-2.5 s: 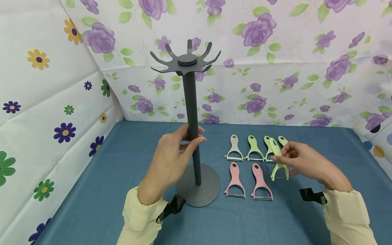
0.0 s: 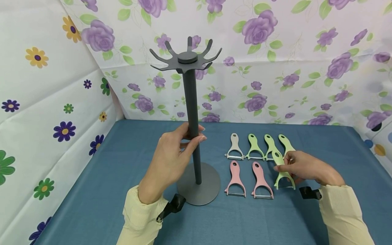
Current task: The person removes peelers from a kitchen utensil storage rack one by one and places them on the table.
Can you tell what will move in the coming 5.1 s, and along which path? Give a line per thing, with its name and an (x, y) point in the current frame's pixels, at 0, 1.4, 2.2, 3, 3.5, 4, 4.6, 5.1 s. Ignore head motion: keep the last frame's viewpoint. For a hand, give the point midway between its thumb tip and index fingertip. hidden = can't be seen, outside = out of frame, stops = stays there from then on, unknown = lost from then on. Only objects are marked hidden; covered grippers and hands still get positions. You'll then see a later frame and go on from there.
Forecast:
light green peeler: (282, 169) (283, 173) (284, 175) (284, 176) stops
right hand: (274, 167) (276, 171) (276, 173) (276, 174) (276, 175) stops

